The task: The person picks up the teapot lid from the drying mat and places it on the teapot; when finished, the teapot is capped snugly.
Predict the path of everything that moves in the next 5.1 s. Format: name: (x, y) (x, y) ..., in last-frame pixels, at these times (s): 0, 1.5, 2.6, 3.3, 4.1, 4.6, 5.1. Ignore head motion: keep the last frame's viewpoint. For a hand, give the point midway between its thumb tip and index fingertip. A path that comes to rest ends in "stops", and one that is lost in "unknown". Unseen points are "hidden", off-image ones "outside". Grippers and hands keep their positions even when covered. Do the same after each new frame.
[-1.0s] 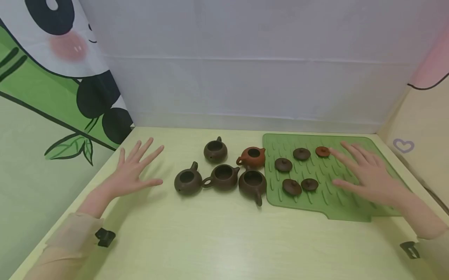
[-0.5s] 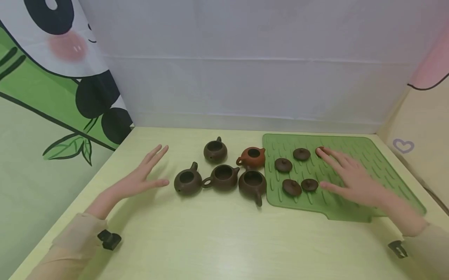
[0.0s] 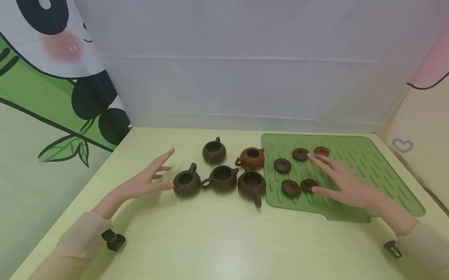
small dark brown teapot lid: (308, 185) (308, 185) (308, 185) (308, 187) (299, 170) (274, 159) (248, 158)
left hand: (167, 166) (175, 180) stops
right hand: (304, 171) (299, 180) (301, 181) (301, 183) (292, 168) (269, 158) (243, 157)

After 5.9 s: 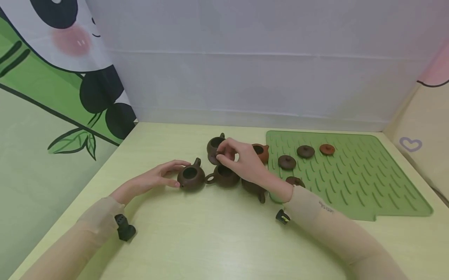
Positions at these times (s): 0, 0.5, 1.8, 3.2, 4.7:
small dark brown teapot lid: (215, 157) (200, 159) (189, 171) stops
right hand: (212, 156) (197, 157) (183, 169) stops

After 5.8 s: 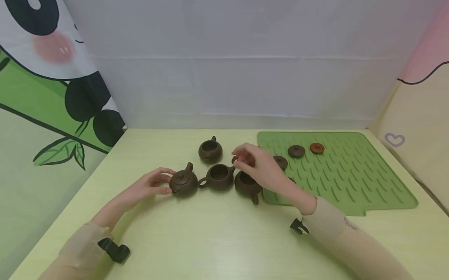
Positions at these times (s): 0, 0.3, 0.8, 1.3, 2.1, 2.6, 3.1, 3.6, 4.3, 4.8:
left hand: (169, 181) (169, 181) (170, 181) (165, 168) (188, 162) (202, 166) (205, 167) stops
right hand: (227, 161) (248, 156) (267, 156) (277, 165) (282, 174) (282, 180) (284, 181) (284, 181) (282, 180) (280, 174)

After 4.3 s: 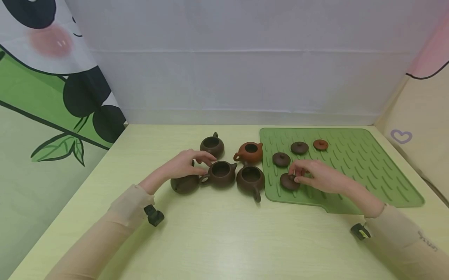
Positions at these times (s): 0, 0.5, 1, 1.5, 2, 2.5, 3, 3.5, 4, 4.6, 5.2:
dark brown teapot lid: (290, 181) (287, 174) (273, 163) (253, 156) (232, 157) (223, 161) (219, 165) (220, 168) stops
right hand: (285, 178) (284, 171) (269, 160) (249, 154) (229, 154) (220, 158) (215, 162) (215, 165) stops

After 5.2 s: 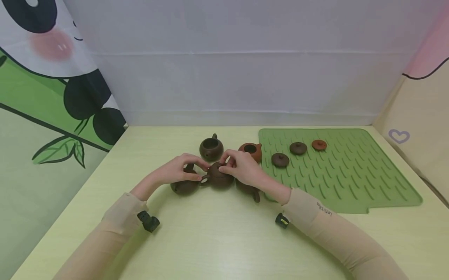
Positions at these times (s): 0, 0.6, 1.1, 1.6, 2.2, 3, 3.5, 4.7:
left hand: (200, 173) (201, 173) (200, 173) (197, 174) (208, 164) (233, 171) (233, 176) (234, 176)
right hand: (214, 168) (214, 167) (224, 161) (243, 149) (264, 145) (271, 151) stops

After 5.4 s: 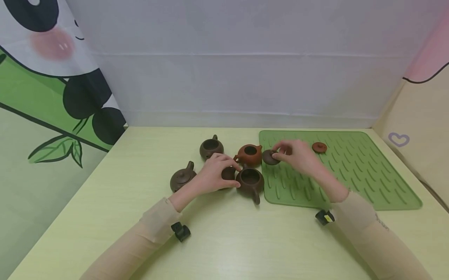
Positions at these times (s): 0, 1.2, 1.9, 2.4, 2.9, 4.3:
dark brown teapot lid: (271, 157) (249, 177) (245, 184) stops
left hand: (234, 177) (229, 185) unknown
right hand: (266, 154) (244, 175) (241, 181) stops

